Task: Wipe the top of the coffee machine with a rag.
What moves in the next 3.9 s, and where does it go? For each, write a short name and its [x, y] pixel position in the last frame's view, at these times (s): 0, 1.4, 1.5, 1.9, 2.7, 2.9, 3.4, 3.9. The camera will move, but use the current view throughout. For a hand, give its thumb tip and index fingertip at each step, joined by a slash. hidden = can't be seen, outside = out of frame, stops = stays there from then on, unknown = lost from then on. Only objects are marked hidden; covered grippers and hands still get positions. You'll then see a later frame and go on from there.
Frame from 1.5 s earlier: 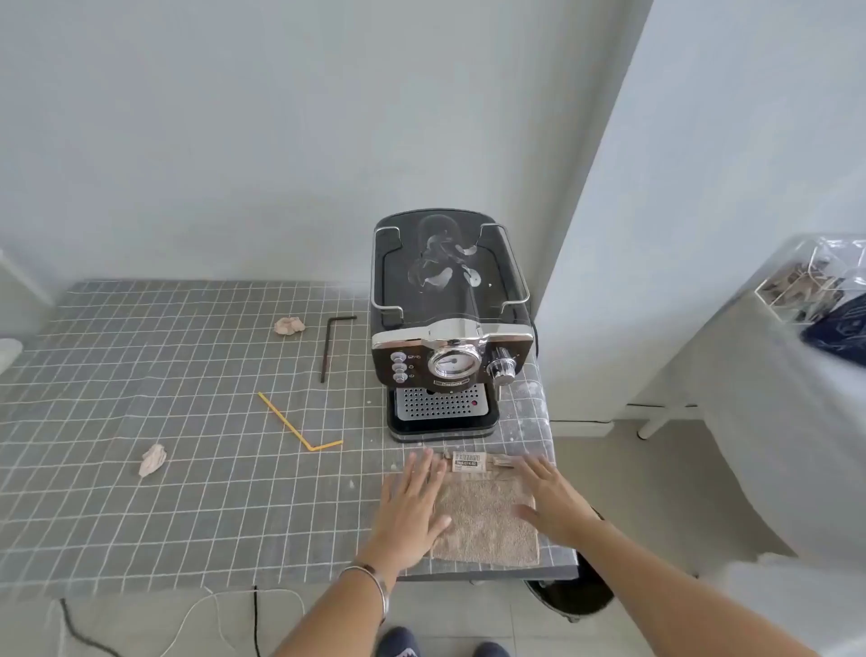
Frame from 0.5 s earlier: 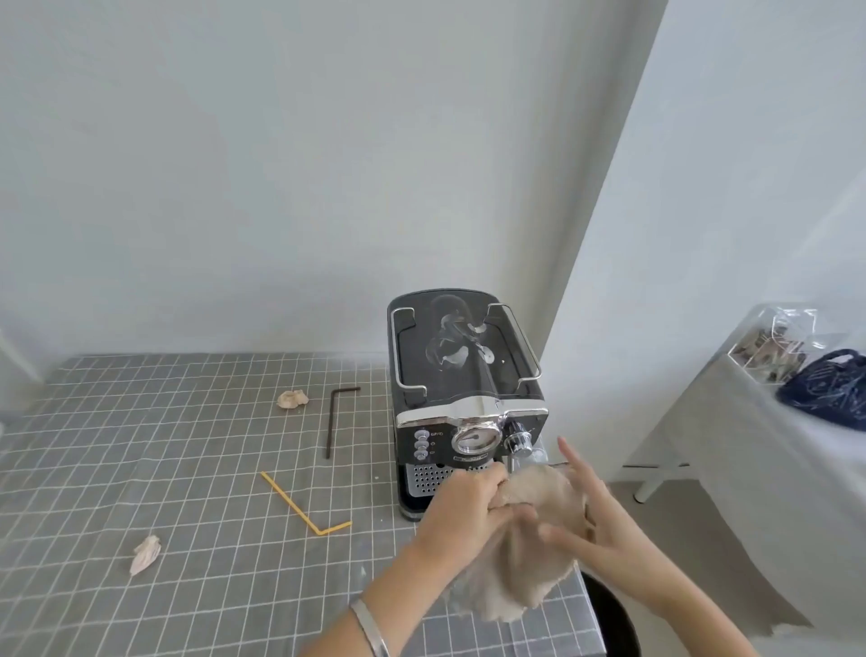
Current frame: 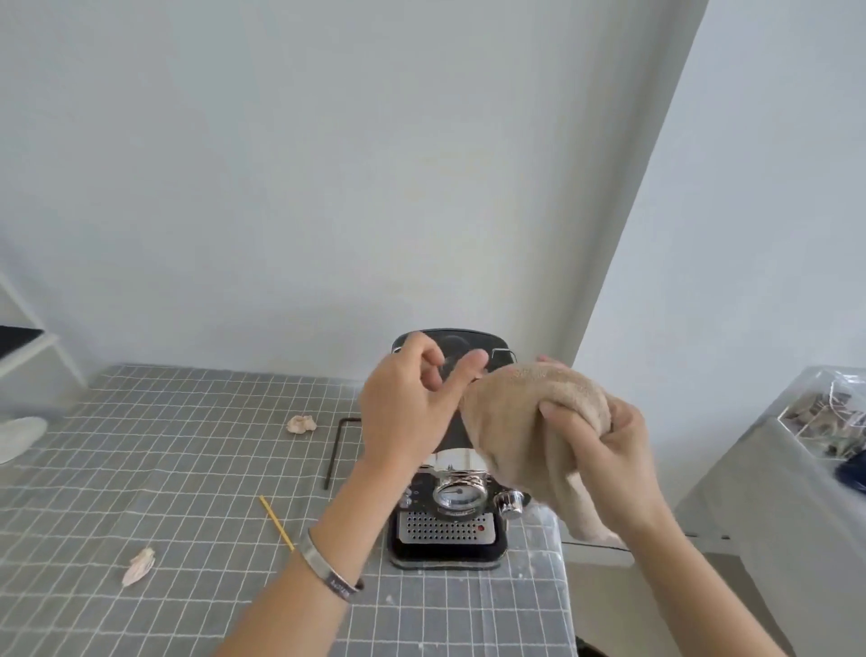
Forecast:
beige rag: [530, 431] [478, 389] [446, 381] [493, 401] [475, 378] [486, 396] [438, 387] [440, 390]
left hand: [483, 355]/[445, 368] [388, 368]/[389, 348] stops
right hand: [543, 407]/[530, 387] [427, 395]/[414, 396] [439, 375]/[437, 407] [450, 352]/[443, 337] [465, 404]/[467, 393] [494, 349]/[487, 366] [426, 401]/[415, 391] [432, 396]/[435, 360]

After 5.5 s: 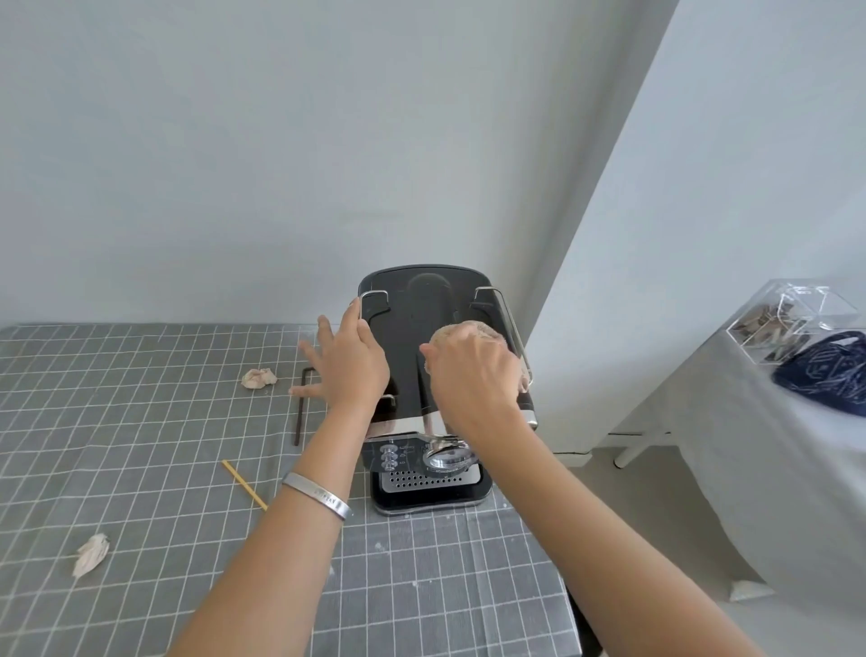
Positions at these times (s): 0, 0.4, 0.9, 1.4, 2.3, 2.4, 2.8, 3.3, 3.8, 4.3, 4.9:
beige rag: [474, 335] [475, 342] [468, 368] [456, 330] [464, 338] [470, 355] [469, 350] [463, 354] [432, 300] [450, 338] [453, 318]
right hand: [426, 343]/[481, 332] [459, 284]/[460, 302] [470, 393]/[442, 369] [471, 349]/[435, 319] [477, 361]/[443, 331] [490, 386]/[449, 350] [501, 377]/[444, 344] [490, 386]/[458, 364] [393, 308]/[394, 294] [429, 336]/[412, 330] [420, 313]/[415, 296]

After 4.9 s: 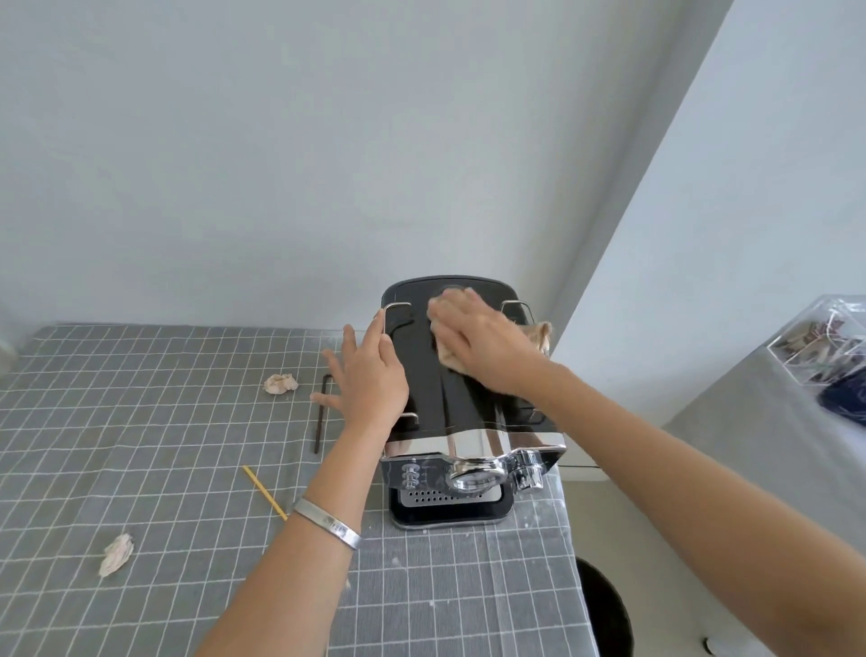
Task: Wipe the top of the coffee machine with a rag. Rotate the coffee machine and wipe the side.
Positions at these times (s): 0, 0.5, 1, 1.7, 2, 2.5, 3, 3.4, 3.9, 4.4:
beige rag: [480, 341] [511, 364] [494, 345] [511, 394] [521, 417] [605, 495] [572, 401] [558, 530] [557, 583] [557, 583]
left hand: [377, 336]/[381, 308] [378, 336]/[380, 308] [376, 334]/[380, 308] [372, 339]/[380, 311] [376, 338]/[381, 312] [381, 338]/[380, 309] [488, 355]/[400, 301] [458, 335]/[388, 304] [385, 334]/[390, 321] [368, 334]/[386, 335]
right hand: [445, 330]/[439, 311] [463, 350]/[460, 323] [421, 344]/[419, 331] [467, 383]/[485, 366] [464, 436]/[485, 419] [616, 440]/[602, 432] [565, 375]/[555, 390] [547, 507]/[546, 521] [603, 369]/[580, 377] [548, 349]/[537, 372]

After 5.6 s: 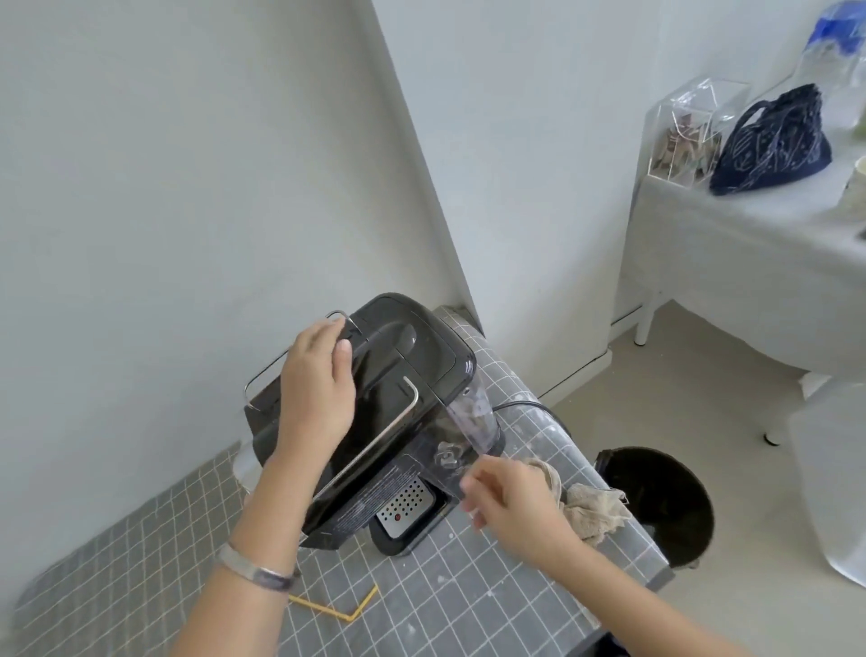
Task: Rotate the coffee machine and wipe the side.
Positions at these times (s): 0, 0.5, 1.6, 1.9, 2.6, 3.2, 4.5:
beige rag: [579, 504] [564, 502] [494, 398] [493, 393] [485, 378] [499, 444] [472, 443]
left hand: [340, 343]/[342, 320] [437, 403]/[452, 361] [438, 400]/[454, 362] [437, 401]/[454, 364] [445, 396]/[457, 359] [443, 399]/[462, 358] [436, 408]/[454, 365]
right hand: [469, 479]/[468, 497] [539, 554]/[520, 510] [498, 373]/[478, 365] [493, 367]/[474, 353] [492, 357]/[468, 368] [502, 421]/[516, 407] [470, 419]/[502, 398]

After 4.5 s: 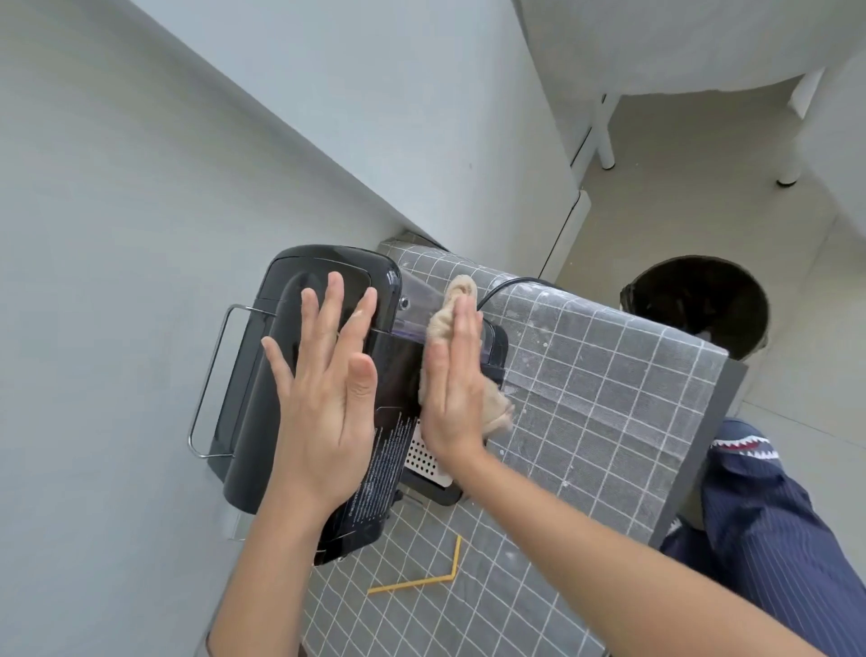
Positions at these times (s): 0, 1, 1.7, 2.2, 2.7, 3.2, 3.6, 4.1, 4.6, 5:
beige rag: [457, 359] [511, 356] [487, 326] [484, 308] [485, 303] [486, 327] [512, 430] [486, 476] stops
black and chrome coffee machine: [345, 393] [345, 393] [345, 393] [345, 393] [345, 393] [345, 393] [345, 393] [341, 399] [290, 396] [288, 390]
left hand: [364, 346]/[373, 286] [365, 340]/[376, 285] [374, 336]/[374, 284] [375, 328]/[372, 283] [374, 329]/[369, 283] [370, 325]/[362, 273] [161, 350]/[188, 311] [203, 361]/[229, 361] [174, 442]/[179, 439] [190, 452]/[194, 454]
right hand: [443, 335]/[468, 293] [483, 312]/[473, 290] [455, 318]/[450, 286] [460, 311]/[447, 281] [452, 314]/[443, 279] [475, 319]/[468, 303] [480, 445]/[472, 462] [332, 381]/[332, 429] [263, 273]/[259, 290] [252, 270]/[256, 291]

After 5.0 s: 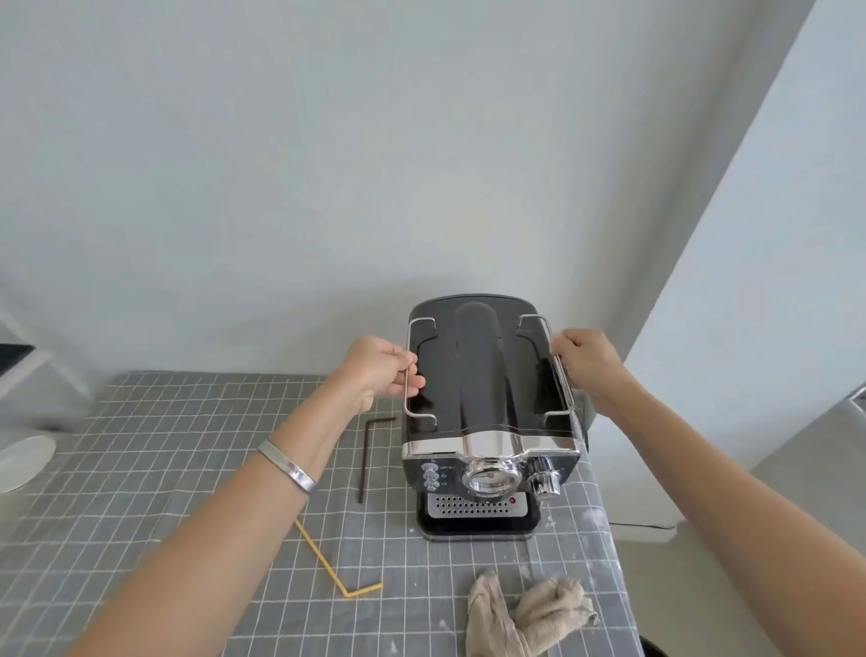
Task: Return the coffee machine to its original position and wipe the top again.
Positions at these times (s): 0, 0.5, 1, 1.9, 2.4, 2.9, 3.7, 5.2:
beige rag: [522, 618] [522, 618] [522, 618] [529, 426] [491, 329] [471, 332] [500, 414] [502, 380]
black and chrome coffee machine: [484, 412] [487, 426] [481, 430] stops
left hand: [408, 359]/[413, 365] [411, 373]/[415, 378] [411, 382]/[406, 369] [408, 402]/[417, 382] [431, 363]/[411, 340] [421, 358]/[410, 338] [413, 356]/[404, 337] [420, 359]/[402, 339]
right hand: [555, 346]/[555, 366] [560, 355]/[567, 379] [545, 519]/[550, 537] [527, 412]/[539, 347] [477, 302]/[488, 294] [484, 327]/[470, 319] [459, 423]/[432, 409] [506, 316]/[506, 312]

